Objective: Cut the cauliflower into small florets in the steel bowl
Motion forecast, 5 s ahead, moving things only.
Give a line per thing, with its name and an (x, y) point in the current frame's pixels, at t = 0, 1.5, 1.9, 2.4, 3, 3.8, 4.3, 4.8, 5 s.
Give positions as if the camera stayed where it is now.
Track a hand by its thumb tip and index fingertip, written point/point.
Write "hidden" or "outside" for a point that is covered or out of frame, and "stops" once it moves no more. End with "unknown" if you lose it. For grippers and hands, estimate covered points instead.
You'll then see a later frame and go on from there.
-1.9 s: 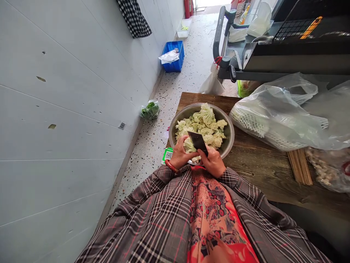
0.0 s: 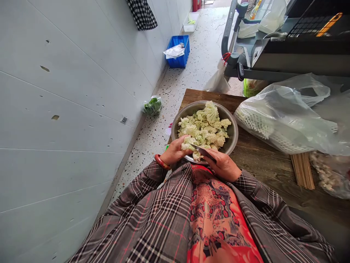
small cleaver with wooden handle: (203, 152) (197, 150) (197, 154) (198, 151) (197, 147) (214, 138) (217, 129) (188, 150) (196, 145)
pale cauliflower chunk: (189, 144) (190, 151) (191, 151) (193, 152) (190, 150) (189, 144) (184, 141) (187, 142) (188, 142)
left hand: (194, 152)/(194, 138) (196, 157)/(197, 148) (195, 159)/(198, 146) (200, 160)/(199, 144) (196, 153)/(196, 144) (193, 146)/(190, 143) (190, 144)/(190, 138) unknown
right hand: (204, 159)/(197, 150) (199, 160)/(195, 153) (199, 161)/(194, 155) (199, 157)/(198, 156) (199, 154)/(197, 153) (209, 144)/(209, 148) (211, 136)/(212, 140) (200, 155)/(192, 145) (207, 149)/(201, 142)

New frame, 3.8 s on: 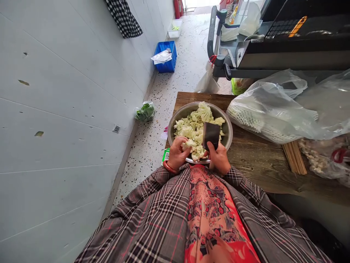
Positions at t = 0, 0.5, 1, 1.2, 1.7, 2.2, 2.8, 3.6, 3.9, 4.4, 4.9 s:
small cleaver with wooden handle: (211, 137) (213, 128) (187, 151) (195, 146) (226, 141) (221, 138) (221, 138) (227, 138) (229, 139) (215, 131) (218, 130)
pale cauliflower chunk: (188, 145) (183, 143) (185, 144) (186, 144) (185, 120) (185, 125) hidden hidden hidden hidden hidden
small cauliflower sprig: hidden hidden hidden hidden hidden hidden hidden hidden (196, 143) (205, 144) (200, 143)
right hand: (207, 143)/(207, 147) (208, 135)/(209, 139) (200, 155)/(191, 147) (206, 148)/(199, 142) (222, 145)/(223, 146) (220, 145)/(220, 150) (219, 146)/(219, 152) (224, 147)/(224, 151) (225, 148)/(225, 152) (210, 144)/(209, 141) (212, 142)/(210, 139)

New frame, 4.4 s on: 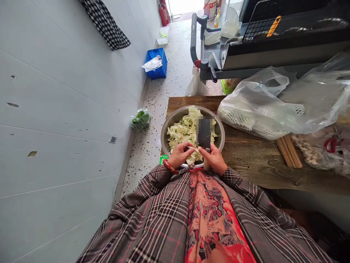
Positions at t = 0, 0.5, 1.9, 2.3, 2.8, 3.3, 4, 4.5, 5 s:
small cleaver with wooden handle: (204, 135) (206, 134) (200, 132) (193, 138) (202, 138) (222, 134) (222, 132) (212, 133) (199, 144)
small cauliflower sprig: (195, 150) (190, 149) (192, 153) (193, 153) (198, 159) hidden hidden hidden hidden
left hand: (196, 149)/(194, 150) (191, 146)/(192, 147) (195, 154)/(195, 155) (195, 155)/(195, 158) (199, 162)/(200, 164) (174, 130)/(174, 130) (201, 142)/(203, 137) (185, 138)/(187, 130) (191, 143)/(187, 138)
right hand: (199, 149)/(200, 146) (201, 147)/(200, 144) (198, 146)/(198, 147) (196, 152)/(193, 148) (203, 149)/(200, 147) (217, 145)/(217, 142) (216, 144)/(215, 141) (215, 143)/(212, 140) (204, 152)/(198, 144)

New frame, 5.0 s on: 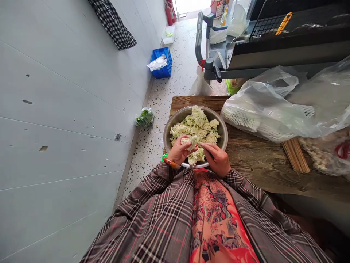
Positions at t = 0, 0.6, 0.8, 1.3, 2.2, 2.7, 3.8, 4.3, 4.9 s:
small cleaver with wooden handle: (201, 145) (192, 151) (197, 151) (239, 141) (233, 145) (234, 150) stops
large black cleaver: (218, 75) (218, 75) (218, 75) (218, 75) (218, 75) (218, 75) (218, 75) (214, 71) (218, 30)
cauliflower floret with stalk: (189, 142) (182, 148) (181, 146) (182, 146) (186, 145) (186, 149) (172, 144) (175, 141) (174, 139)
left hand: (193, 143)/(189, 138) (193, 150)/(186, 148) (190, 150)/(183, 149) (186, 148)/(184, 142) (190, 149)/(189, 135) (189, 149)/(190, 143) (175, 142)/(175, 139) (175, 137)/(177, 138) (174, 139)/(176, 136)
right hand: (206, 153)/(200, 145) (205, 154)/(195, 147) (207, 153)/(201, 149) (236, 148)/(236, 146) (233, 150)/(232, 147) (193, 152)/(192, 155) (200, 137)/(197, 133) (211, 78)/(216, 70) (230, 60)/(229, 55)

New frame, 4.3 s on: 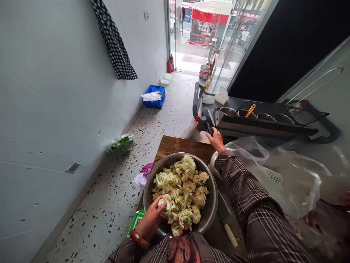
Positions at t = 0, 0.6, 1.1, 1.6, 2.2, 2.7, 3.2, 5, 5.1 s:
large black cleaver: (209, 129) (220, 111) (207, 203) (194, 222) (187, 227) (187, 227) (188, 226) (211, 205) (213, 202)
cauliflower floret with stalk: (166, 205) (166, 201) (172, 211) (168, 224) (169, 226) (171, 230) (175, 237) (164, 202) hidden
left hand: (168, 201)/(168, 197) (167, 205)/(167, 195) (174, 217)/(171, 202) (173, 233)/(170, 210) (174, 235)/(173, 209) (178, 239)/(179, 213) (181, 242)/(182, 216) (169, 208)/(166, 195) unknown
right hand: (208, 134)/(211, 128) (230, 136)/(228, 129) (212, 229)/(214, 233) outside outside/(194, 252) outside/(195, 256) (201, 259)/(196, 259) (212, 222)/(208, 219) (214, 220)/(209, 214)

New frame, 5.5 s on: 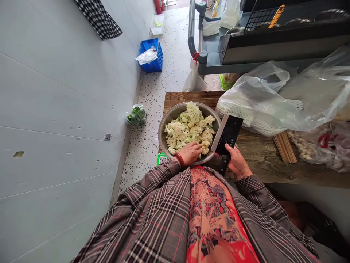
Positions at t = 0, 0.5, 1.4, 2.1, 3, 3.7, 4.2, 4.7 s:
large black cleaver: (227, 136) (229, 137) (215, 134) (198, 139) (213, 151) stops
large fan-shaped cauliflower piece: hidden hidden (183, 143) (183, 144) (197, 138) (197, 137) (196, 138) (199, 136)
left hand: (196, 158)/(204, 153) (190, 147)/(189, 147) (182, 144)/(179, 138) (178, 139)/(176, 141) (198, 150)/(199, 151) (196, 148)/(191, 142) (196, 145)/(194, 146) (190, 147)/(185, 140)
right hand: (225, 145)/(224, 142) (222, 149)/(223, 148) (213, 148)/(212, 145) (208, 148)/(205, 141) (200, 137)/(196, 140) (196, 141)/(200, 135) (196, 141)/(196, 140) (202, 139)/(199, 139)

